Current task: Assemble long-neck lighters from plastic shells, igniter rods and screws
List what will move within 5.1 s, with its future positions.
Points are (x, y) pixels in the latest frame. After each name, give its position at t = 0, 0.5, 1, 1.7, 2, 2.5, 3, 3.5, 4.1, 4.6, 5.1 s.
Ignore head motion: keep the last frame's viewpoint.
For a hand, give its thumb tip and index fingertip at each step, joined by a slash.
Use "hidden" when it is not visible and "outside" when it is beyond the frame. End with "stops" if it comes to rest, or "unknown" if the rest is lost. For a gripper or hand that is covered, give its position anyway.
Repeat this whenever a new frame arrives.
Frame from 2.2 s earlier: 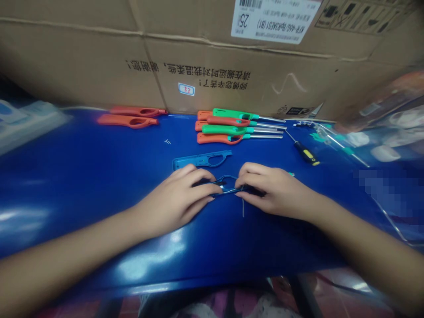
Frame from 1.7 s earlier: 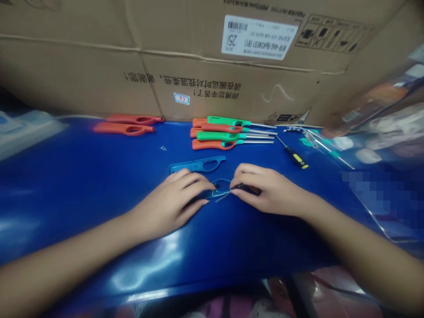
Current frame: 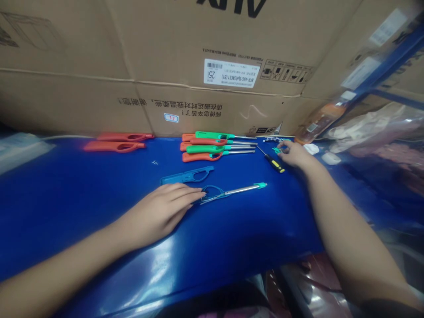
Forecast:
blue lighter shell with metal neck: (209, 194) (210, 194) (209, 195) (206, 203) stops
green plastic trigger: (276, 150) (254, 161) (229, 173) (209, 201) stops
left hand: (190, 207)/(207, 197) (190, 205)/(208, 196) (192, 205)/(204, 193) (194, 212)/(205, 201) (194, 213)/(204, 201) (195, 212)/(204, 201) (195, 213)/(205, 202) (194, 212)/(208, 197) (190, 216)/(213, 206) stops
right hand: (279, 155)/(277, 150) (254, 152)/(253, 147) (234, 176)/(237, 177) (217, 204)/(219, 207) (217, 204)/(219, 206) (216, 205)/(218, 206) (216, 205)/(215, 208) (217, 204)/(216, 208) (225, 208)/(219, 208) (226, 211)/(215, 211) (226, 213)/(217, 211)

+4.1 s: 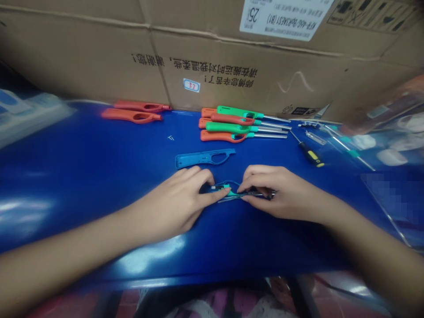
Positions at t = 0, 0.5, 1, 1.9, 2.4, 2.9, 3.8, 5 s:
blue lighter shell with metal neck: (225, 191) (225, 191) (226, 190) (228, 188) (228, 185) (233, 185) (226, 186) (228, 190)
green plastic trigger: (230, 192) (228, 190) (229, 189) (230, 187) (229, 183) (236, 184) (232, 183) (234, 189)
clear gas tank with valve: (316, 138) (316, 138) (316, 138) (316, 138) (317, 131) (317, 123) (215, 179) (214, 186)
left hand: (205, 201)/(231, 194) (206, 199)/(231, 193) (206, 200)/(231, 192) (210, 197)/(232, 188) (205, 196)/(221, 183) (213, 196)/(225, 180) (217, 186)/(220, 181) (219, 193)/(222, 185)
right hand: (246, 199)/(239, 197) (246, 202)/(233, 200) (246, 204)/(235, 201) (256, 183)/(251, 185) unknown

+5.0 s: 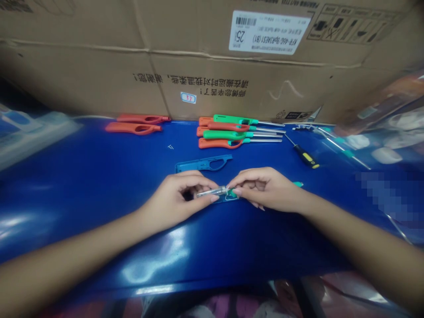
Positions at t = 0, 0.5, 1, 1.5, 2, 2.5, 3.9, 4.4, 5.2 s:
right hand: (233, 194)/(227, 191) (232, 194)/(234, 194) (233, 196)/(235, 194) (233, 197)/(235, 195) (233, 196)/(235, 196) (233, 196)/(236, 198) (232, 197)/(234, 196) stops

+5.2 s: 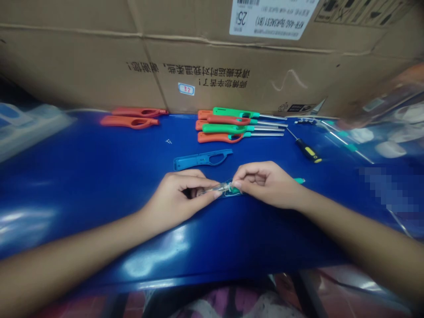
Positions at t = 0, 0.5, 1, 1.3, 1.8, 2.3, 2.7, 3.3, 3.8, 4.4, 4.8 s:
clear gas tank with valve: (214, 188) (214, 187) (214, 187) (213, 187) (213, 187) (213, 188) (210, 189) (207, 196) (207, 193) stops
left hand: (220, 194)/(223, 186) (220, 192)/(223, 185) (220, 192)/(223, 186) (219, 191)/(224, 184) (220, 192)/(223, 184) (219, 192)/(223, 186) (216, 194)/(223, 185) (209, 201)/(211, 195) (204, 195)/(207, 193) (203, 195)/(207, 191) (203, 195)/(209, 193)
right hand: (231, 193)/(234, 189) (231, 190)/(235, 187) (229, 193)/(235, 188) (228, 191)/(234, 188) (230, 187)/(233, 186) (229, 191)/(232, 189) (235, 172)/(234, 175) (241, 175)/(235, 175) (240, 207)/(219, 192) (237, 199)/(216, 186) (238, 199)/(218, 186)

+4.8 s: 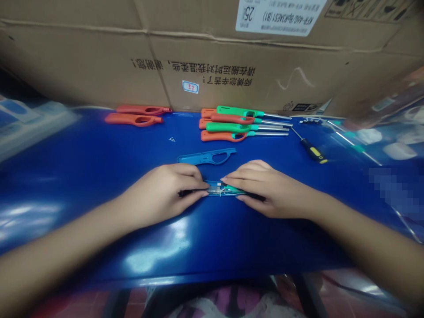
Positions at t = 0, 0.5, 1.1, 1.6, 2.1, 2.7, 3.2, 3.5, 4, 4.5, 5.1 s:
left hand: (206, 194)/(213, 192) (206, 192)/(212, 196) (206, 192)/(214, 192) (207, 191)/(214, 190) (206, 192)/(214, 193) (207, 192)/(213, 192) (211, 194)/(222, 186) (213, 196)/(229, 191) (210, 196)/(231, 192) stops
right hand: (241, 198)/(221, 185) (241, 199)/(220, 190) (240, 197)/(221, 187) (242, 195)/(223, 188) (242, 197)/(224, 189) (241, 202)/(220, 189) (243, 191)/(239, 189) (240, 190)/(240, 191) (242, 189)/(242, 191) (245, 192)/(242, 190) (246, 188)/(241, 190)

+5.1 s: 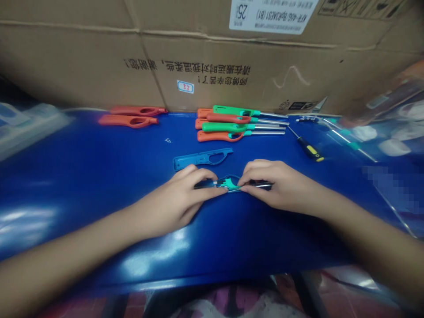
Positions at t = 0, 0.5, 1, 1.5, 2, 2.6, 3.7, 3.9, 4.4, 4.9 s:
left hand: (205, 196)/(230, 192) (206, 196)/(230, 191) (206, 196)/(231, 189) (203, 196)/(233, 191) (205, 196)/(231, 192) (205, 195)/(232, 192) (206, 195)/(218, 188) (205, 194)/(213, 192) (205, 194)/(214, 191) (201, 192)/(209, 188)
right hand: (243, 188)/(238, 190) (245, 187)/(239, 191) (250, 186)/(246, 188) (248, 188)/(250, 191) (238, 189)/(239, 192) (234, 186)/(229, 182) (241, 183)/(227, 178) (241, 205)/(220, 192) (242, 196)/(220, 185) (234, 189)/(222, 180)

